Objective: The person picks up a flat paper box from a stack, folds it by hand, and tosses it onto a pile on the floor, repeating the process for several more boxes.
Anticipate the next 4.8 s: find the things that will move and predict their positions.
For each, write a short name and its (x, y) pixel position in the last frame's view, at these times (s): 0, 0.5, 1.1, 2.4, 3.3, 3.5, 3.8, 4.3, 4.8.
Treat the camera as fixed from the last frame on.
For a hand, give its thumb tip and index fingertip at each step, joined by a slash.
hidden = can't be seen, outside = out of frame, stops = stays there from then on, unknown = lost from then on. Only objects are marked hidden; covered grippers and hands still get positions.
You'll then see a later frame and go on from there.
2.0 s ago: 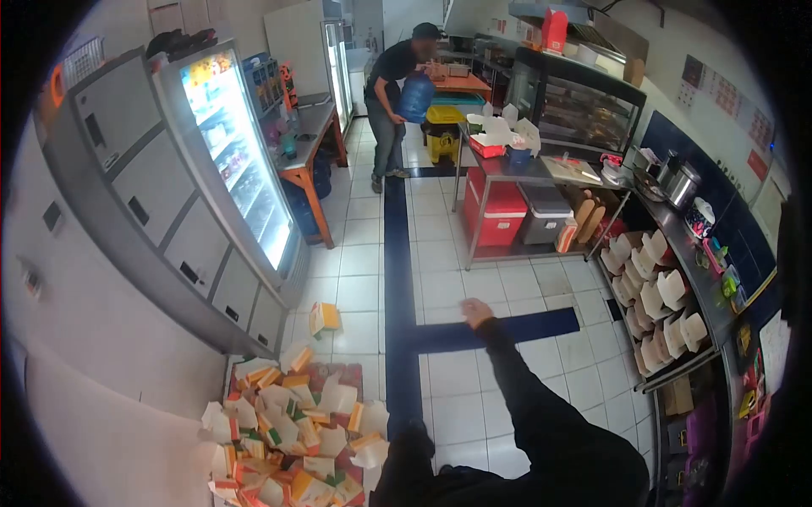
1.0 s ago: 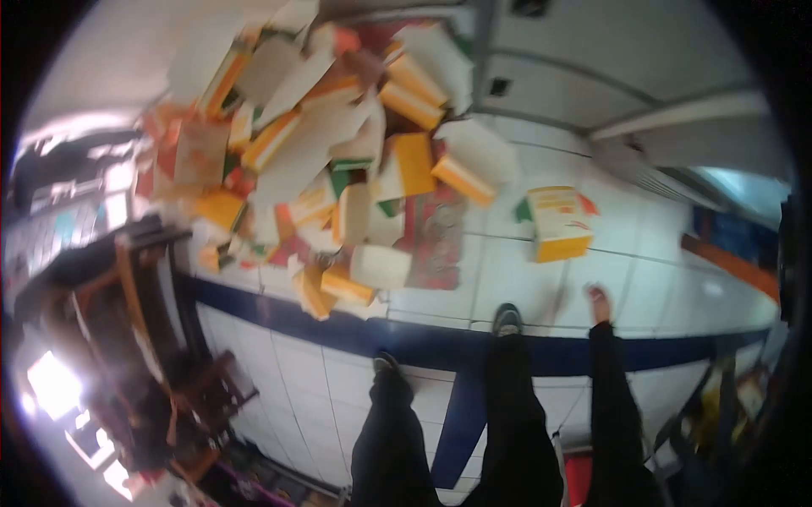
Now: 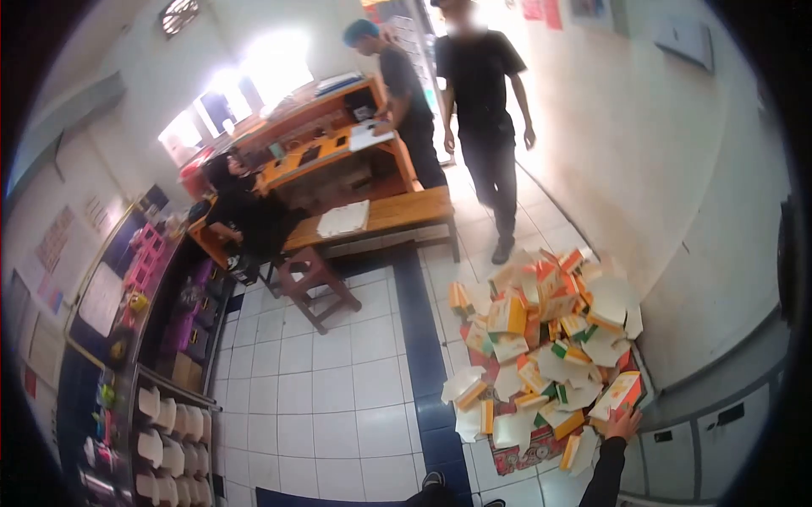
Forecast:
folded yellow and white paper box: (617, 398) (620, 380) (620, 380) (620, 380) hidden hidden hidden hidden hidden
left hand: (378, 487)/(376, 487) outside outside (337, 426)/(338, 431) (336, 271)/(337, 276) (344, 253)/(345, 258) (333, 227)/(335, 232) (350, 243)/(354, 246) unknown
right hand: (618, 408)/(630, 402) (531, 505)/(533, 504) outside (404, 423)/(382, 402) (378, 216)/(369, 212) (379, 189)/(379, 189) (358, 164)/(358, 164) (331, 167)/(330, 170) unknown

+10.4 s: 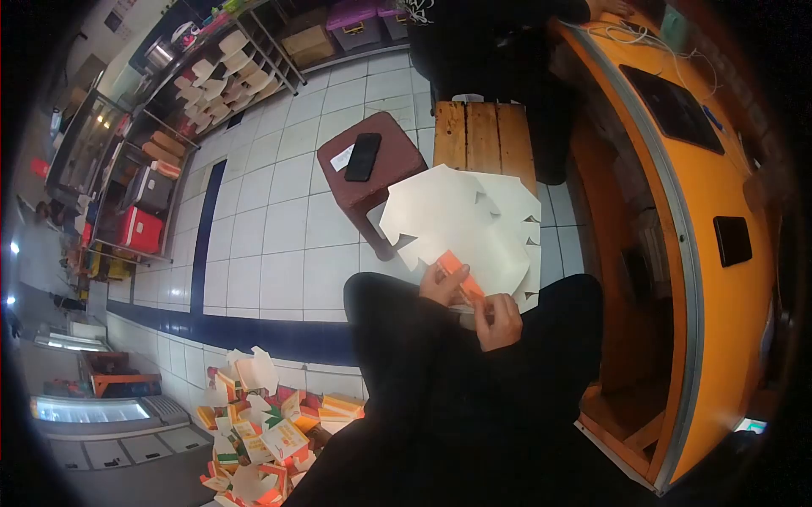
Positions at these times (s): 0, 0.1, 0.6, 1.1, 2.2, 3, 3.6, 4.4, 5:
white paper box with orange and green flaps: (454, 233) (459, 230) (470, 243) (483, 262) (476, 258) (471, 263) (178, 475) hidden hidden
white paper box with orange and green flaps: hidden hidden hidden (482, 192) (482, 192) (482, 192) (482, 192) (482, 192) (479, 242)
left hand: (465, 265)/(456, 257) (471, 268)/(460, 258) (420, 252)/(433, 254) (450, 271)/(447, 271) (519, 279)/(509, 281) (430, 285)/(415, 281) (201, 449)/(205, 449) (447, 268)/(424, 251) (444, 268)/(430, 251)
right hand: (478, 302)/(486, 301) (482, 299)/(490, 300) (472, 302)/(479, 298) (463, 294)/(466, 286) (525, 256)/(529, 261) (534, 266)/(533, 272) (527, 268)/(527, 274) (691, 397)/(689, 383) (697, 433)/(669, 428)

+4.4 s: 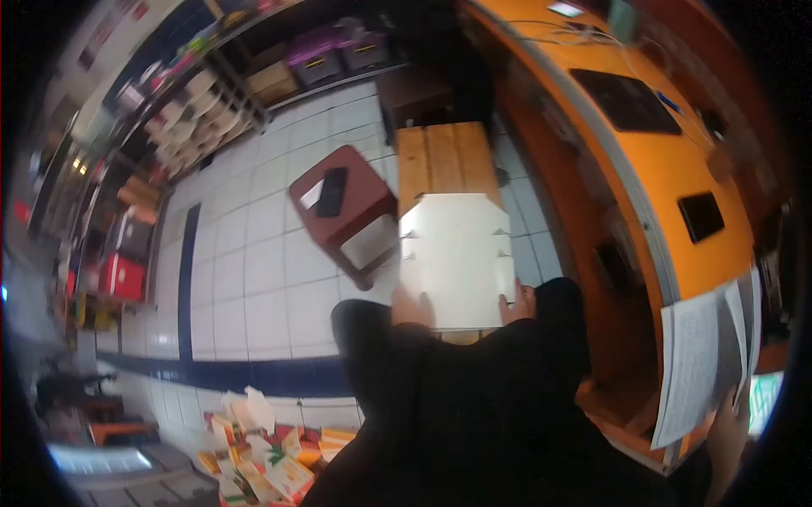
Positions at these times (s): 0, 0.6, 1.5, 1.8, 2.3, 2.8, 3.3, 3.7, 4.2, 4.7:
white paper box with orange and green flaps: (455, 261) (455, 261) (448, 251) (450, 248) (452, 253) (429, 254) (421, 245) (438, 245) (441, 252) (444, 254)
left hand: (424, 291)/(400, 278) (421, 291)/(405, 277) (475, 263)/(470, 262) (489, 270)/(486, 263) (457, 270)/(455, 258) (431, 278)/(429, 277) (434, 269)/(427, 269) (443, 284)/(434, 279) (429, 285)/(426, 284) (431, 287)/(423, 281)
right hand: (681, 374)/(678, 361) (696, 405)/(666, 406) (719, 405)/(725, 382) (731, 379)/(736, 361) (541, 303)/(545, 296) (503, 294)/(507, 287) (453, 319)/(457, 312) (457, 310)/(463, 310) (523, 178)/(525, 165) (697, 141)/(695, 133)

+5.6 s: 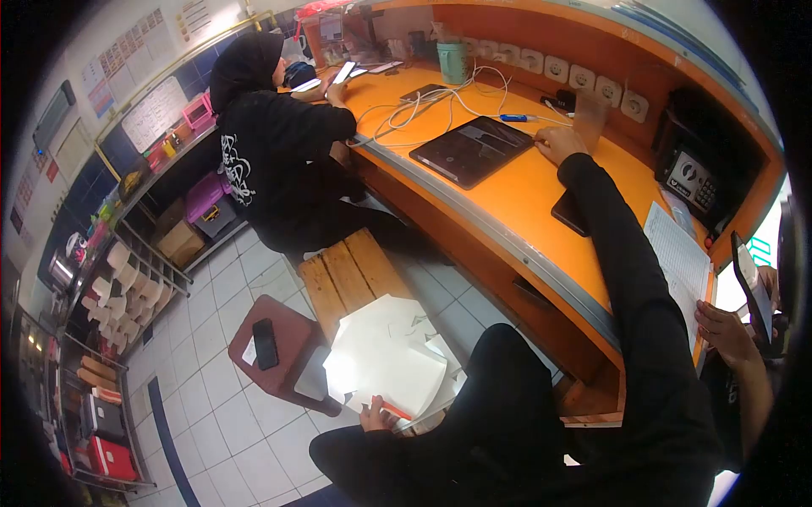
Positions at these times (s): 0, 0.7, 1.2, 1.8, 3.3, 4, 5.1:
white paper box with orange and green flaps: (384, 357) (390, 364) (375, 382) (383, 390) (387, 393) (380, 395) (250, 480)
left hand: (378, 394)/(374, 395) (379, 396)/(371, 396) (368, 403)/(357, 394) (368, 405)/(371, 407) (430, 376)/(428, 384) (416, 376)/(420, 381) (305, 501)/(303, 500)
right hand: (539, 140)/(540, 136) (445, 11)/(448, 7) (394, 421)/(398, 416) (390, 410)/(396, 413) (460, 359)/(465, 359) (419, 370)/(425, 370) (416, 403)/(400, 383)

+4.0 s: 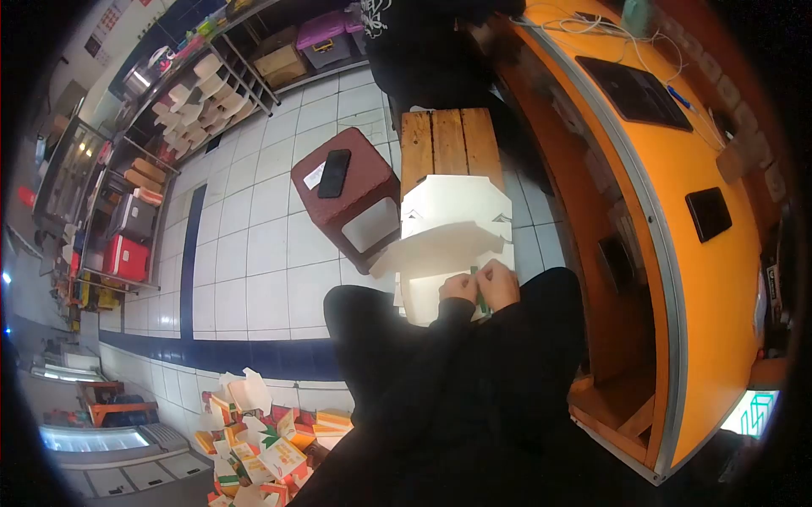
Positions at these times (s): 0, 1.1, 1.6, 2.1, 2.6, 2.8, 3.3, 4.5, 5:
white paper box with orange and green flaps: (439, 269) (252, 303) outside hidden hidden hidden hidden hidden hidden
white paper box with orange and green flaps: (454, 203) (454, 203) (454, 203) (454, 203) (454, 203) (455, 242) (448, 234) (450, 243) (451, 242)
left hand: (475, 271)/(473, 279) (294, 347)/(293, 344) (277, 429)/(264, 427) (407, 277)/(388, 268) (417, 280)/(402, 261) (415, 273)/(408, 260) (407, 279)/(399, 263) (471, 258)/(466, 257) (482, 269)/(480, 262)
right hand: (481, 267)/(486, 270) (462, 298)/(460, 268) (480, 280)/(486, 254) (500, 281)/(517, 263) (504, 277)/(519, 260) (510, 270)/(517, 263) (502, 269)/(511, 255) (503, 294)/(517, 268) (495, 287)/(495, 281)

